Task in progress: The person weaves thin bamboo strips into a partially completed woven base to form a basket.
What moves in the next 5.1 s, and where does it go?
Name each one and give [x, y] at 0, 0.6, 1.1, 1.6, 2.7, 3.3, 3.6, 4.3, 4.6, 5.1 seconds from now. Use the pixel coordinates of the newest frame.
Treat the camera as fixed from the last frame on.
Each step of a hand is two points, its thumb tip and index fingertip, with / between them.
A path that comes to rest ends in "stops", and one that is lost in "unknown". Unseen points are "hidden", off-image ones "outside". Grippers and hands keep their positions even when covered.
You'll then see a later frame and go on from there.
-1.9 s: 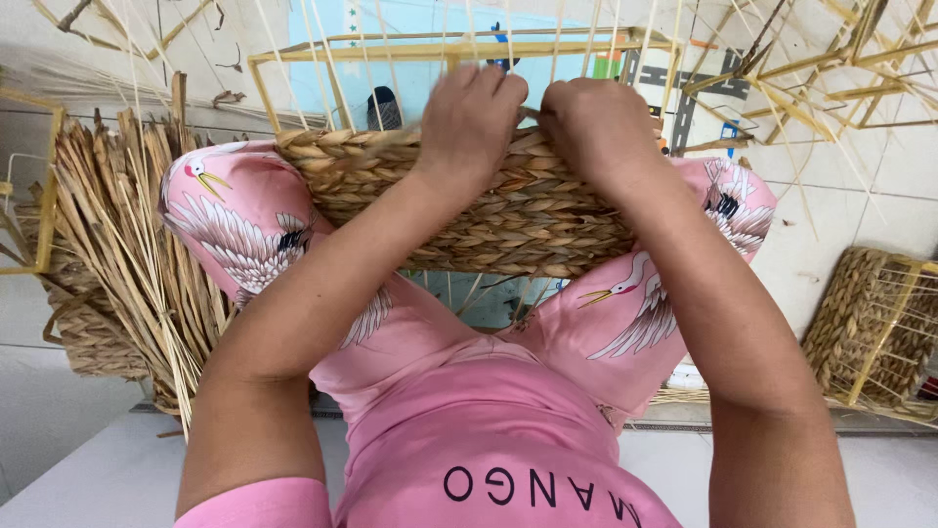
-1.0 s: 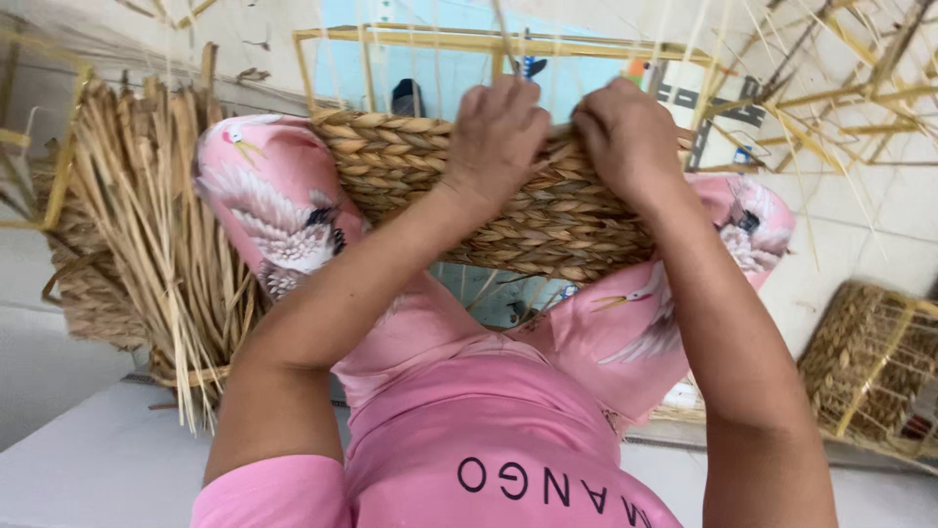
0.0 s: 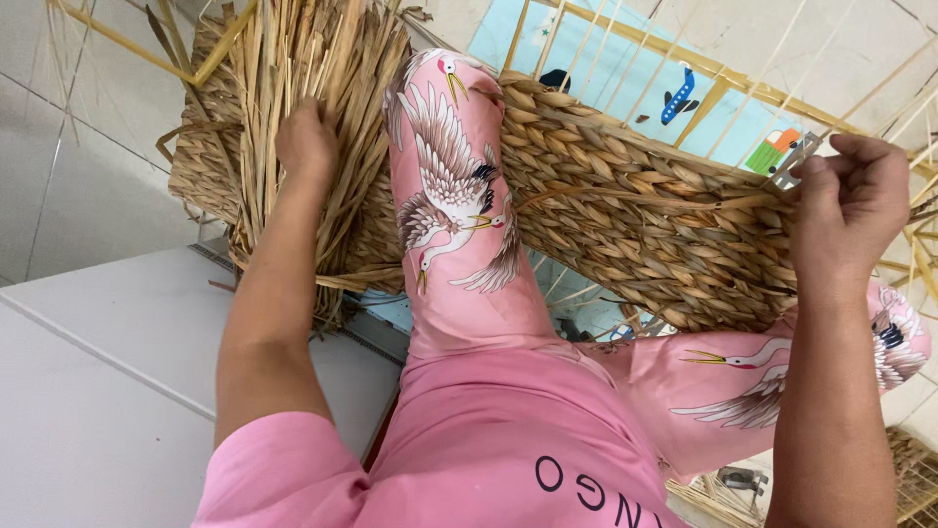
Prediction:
partly woven basket on yellow frame: [652, 198] [650, 199] [656, 193] [653, 194] [674, 192] [677, 197] [670, 197] [683, 198] stops
dried weaving strip with dark tip: hidden hidden hidden [415, 31] [598, 101] [618, 110] [623, 119] [622, 105] [774, 108] hidden
left hand: [329, 116]/[325, 121] [368, 139]/[360, 139] [371, 138]/[368, 130] [383, 74]/[390, 76] [761, 170]/[751, 162] [734, 199]/[749, 180] [741, 200]/[729, 174] [747, 151]/[764, 144] [766, 131]/[791, 109] [715, 139]/[727, 132]
right hand: [817, 164]/[836, 149] [781, 169]/[784, 173] [754, 172]/[753, 172] [733, 159]/[727, 160] [803, 191]/[805, 190] [810, 163]/[814, 164] [809, 164]/[814, 165] [759, 161]/[776, 161] [786, 168]/[796, 163] [762, 167]/[768, 160]

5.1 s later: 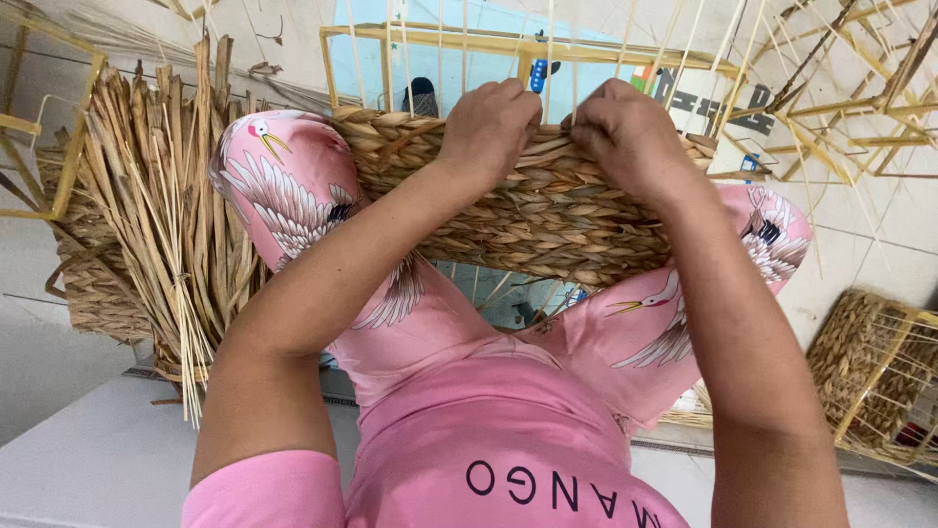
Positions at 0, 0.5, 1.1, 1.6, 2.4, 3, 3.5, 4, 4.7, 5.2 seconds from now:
partly woven basket on yellow frame: [523, 183] [525, 183] [522, 188] [519, 188] [519, 186] [523, 188] [523, 186] [540, 187] [552, 204] [539, 193]
dried weaving strip with dark tip: hidden hidden [492, 60] [451, 103] [400, 94] [547, 44] [497, 115] [489, 211] [485, 282] [475, 274]
left hand: [530, 123]/[536, 113] [524, 122]/[524, 104] [532, 145]/[533, 136] [546, 129]/[555, 128] [500, 119]/[491, 97] [511, 92]/[516, 79] [480, 152]/[482, 145] [434, 296]/[432, 279] [421, 259]/[382, 214] [437, 215]/[374, 168]
right hand: [577, 135]/[580, 127] [582, 114]/[580, 109] [558, 128]/[568, 117] [542, 127]/[551, 116] [554, 104]/[568, 98] [536, 116]/[533, 114] [532, 112]/[529, 104] [535, 116]/[540, 112] [584, 166]/[589, 164] [579, 160]/[579, 159]

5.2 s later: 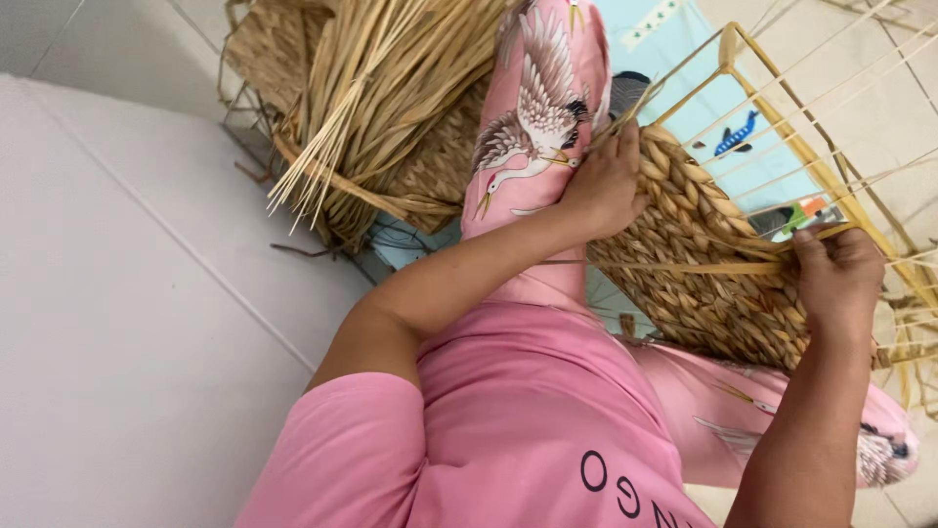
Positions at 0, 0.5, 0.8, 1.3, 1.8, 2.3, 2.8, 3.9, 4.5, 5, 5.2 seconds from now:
partly woven basket on yellow frame: [711, 242] [708, 239] [705, 249] [709, 245] [716, 249] [714, 251] [712, 239] [716, 235] [729, 253] [719, 249] [715, 251]
dried weaving strip with dark tip: [674, 268] [648, 261] [645, 262] [646, 261] [646, 264] [646, 264] [646, 264] [646, 264] [646, 264] [682, 252] [680, 253]
long wide tan weaving strip: hidden hidden hidden hidden hidden outside outside [625, 77] [628, 146] [600, 154] [596, 155]
left hand: [640, 199]/[624, 122] [503, 80]/[512, 66] [412, 220]/[416, 206] [380, 104]/[379, 105] [458, 45]/[458, 50] [471, 31]/[466, 28] [473, 22]/[475, 17] outside [768, 217]/[785, 205] [763, 221]/[772, 213] [759, 212]/[763, 205]
right hand: [801, 239]/[801, 237] [811, 239]/[802, 242] [818, 242]/[813, 233] [813, 246]/[814, 236] [873, 241]/[870, 245] [863, 219]/[861, 220] [853, 183]/[844, 184] outside/[937, 256] [778, 257]/[800, 241] [784, 255]/[796, 244] [787, 249]/[788, 244]

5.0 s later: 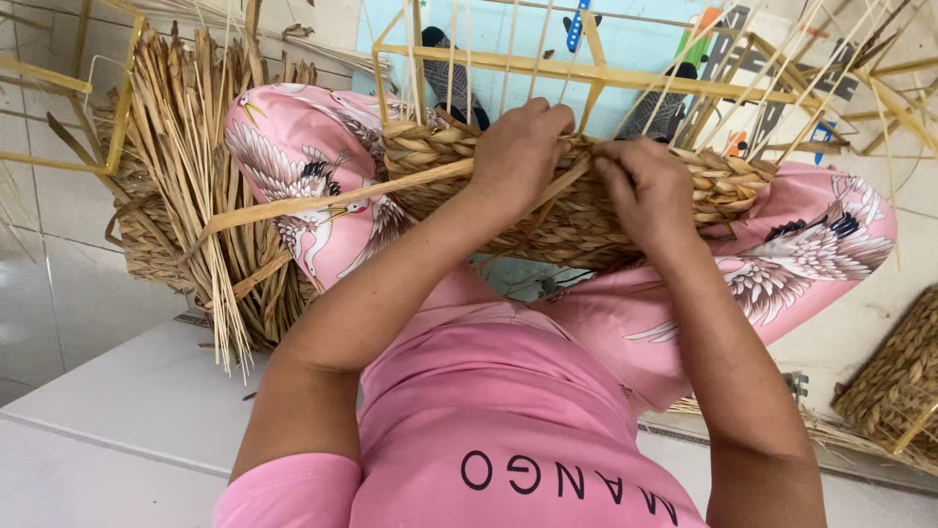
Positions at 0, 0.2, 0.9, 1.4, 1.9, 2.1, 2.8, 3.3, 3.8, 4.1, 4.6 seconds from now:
dried weaving strip with dark tip: [554, 191] [555, 192] [551, 192] [548, 192] [491, 234] [486, 234] hidden hidden [533, 216] hidden hidden
long wide tan weaving strip: [374, 191] [375, 192] [394, 243] [375, 193] [377, 197] [365, 194] [383, 225] [291, 257] [327, 214] [346, 190] [377, 152]
left hand: [561, 146]/[562, 134] [558, 136]/[557, 128] [563, 152]/[567, 141] [539, 157]/[540, 151] [520, 175]/[548, 147] [502, 170]/[511, 157] [543, 172]/[546, 164] [532, 140]/[535, 130] [567, 134]/[563, 128] [550, 167]/[551, 143] [509, 153]/[516, 134]
right hand: [597, 165]/[598, 149] [596, 157]/[597, 150] [591, 150]/[600, 141] [593, 149]/[604, 138] [614, 137]/[606, 130] [615, 136]/[600, 133] [615, 139]/[601, 139] [567, 147]/[570, 132] [580, 150]/[590, 137] [566, 146]/[566, 136] [571, 131]/[566, 123]

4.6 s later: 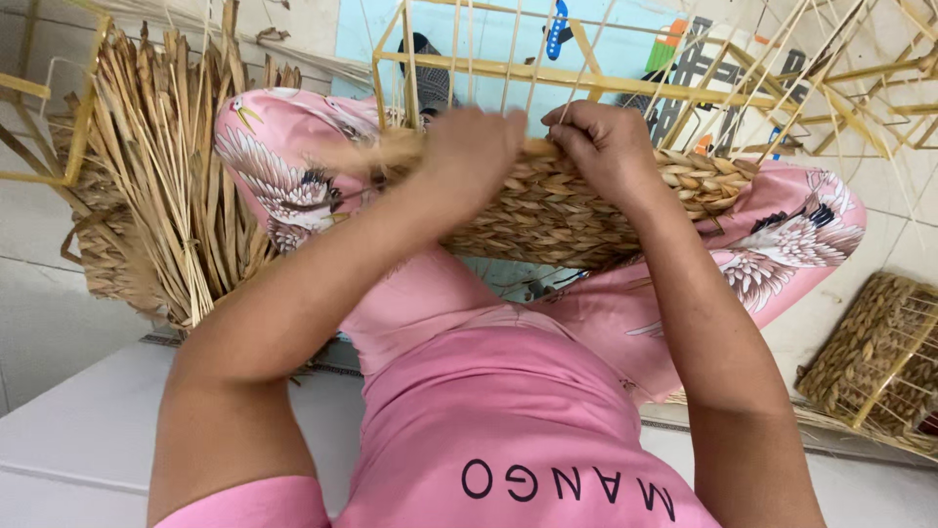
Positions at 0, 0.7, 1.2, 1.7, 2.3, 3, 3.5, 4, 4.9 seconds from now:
partly woven basket on yellow frame: [560, 173] [566, 171] [564, 171] [564, 176] [564, 177] [567, 169] [564, 169] [557, 178] [537, 181]
dried weaving strip with dark tip: hidden hidden [572, 192] [509, 172] [471, 143] [422, 103] [385, 92] [411, 148] [393, 168]
long wide tan weaving strip: [359, 154] [445, 57] [302, 101] [314, 113] [304, 114] [425, 307] [419, 303] [417, 305] [418, 297]
left hand: [494, 152]/[500, 132] [514, 143]/[518, 121] [529, 167]/[522, 151] [497, 190]/[490, 159] [476, 141]/[481, 132] [440, 198]/[451, 184] [494, 165]/[492, 153] [451, 167]/[450, 159] [228, 203]/[224, 197]
right hand: [555, 128]/[551, 121] [536, 138]/[550, 127] [529, 151]/[527, 132] [535, 128]/[528, 124] [503, 139]/[509, 127] [507, 134]/[516, 133] [499, 136]/[504, 128] [503, 125]/[502, 120] [515, 149]/[519, 139]

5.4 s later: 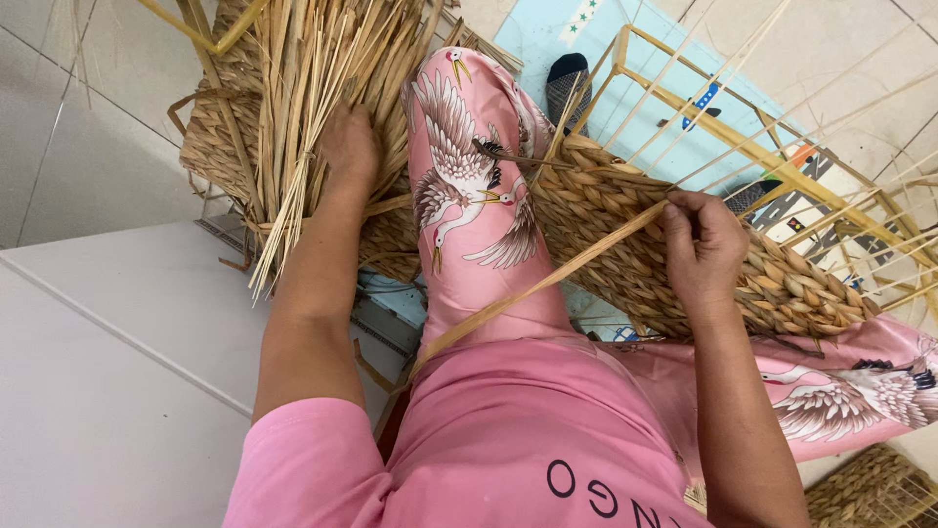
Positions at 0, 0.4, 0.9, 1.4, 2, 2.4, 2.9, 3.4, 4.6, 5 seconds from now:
partly woven basket on yellow frame: [689, 235] [688, 240] [699, 240] [719, 245] [723, 248] [724, 245] [745, 240] [738, 243] [729, 245] [742, 242]
dried weaving strip with dark tip: [572, 164] [574, 170] [593, 172] hidden hidden hidden hidden hidden hidden hidden
long wide tan weaving strip: [520, 293] [525, 293] [545, 289] [545, 289] [554, 284] [671, 192] [553, 64] [636, 58] [524, 68] [547, 26]
tapered tan weaving strip: hidden [426, 51] [600, 145] [503, 142] [509, 150] [493, 160] [479, 155] hidden [436, 23] [501, 42]
left hand: [370, 128]/[364, 119] [392, 108]/[395, 108] [500, 151]/[504, 114] [662, 191]/[669, 182] [671, 188]/[676, 180] [638, 184]/[638, 176] [662, 177]/[677, 165] [670, 170]/[671, 187] [627, 142]/[634, 136] [644, 162]/[654, 154]
right hand: [673, 204]/[676, 199] [678, 183]/[676, 176] [882, 181]/[903, 173] [723, 188]/[726, 174] [700, 189]/[704, 186] [703, 175]/[709, 175] [666, 177]/[681, 171] [692, 175]/[709, 161] [690, 163]/[690, 153] [650, 160]/[661, 150]

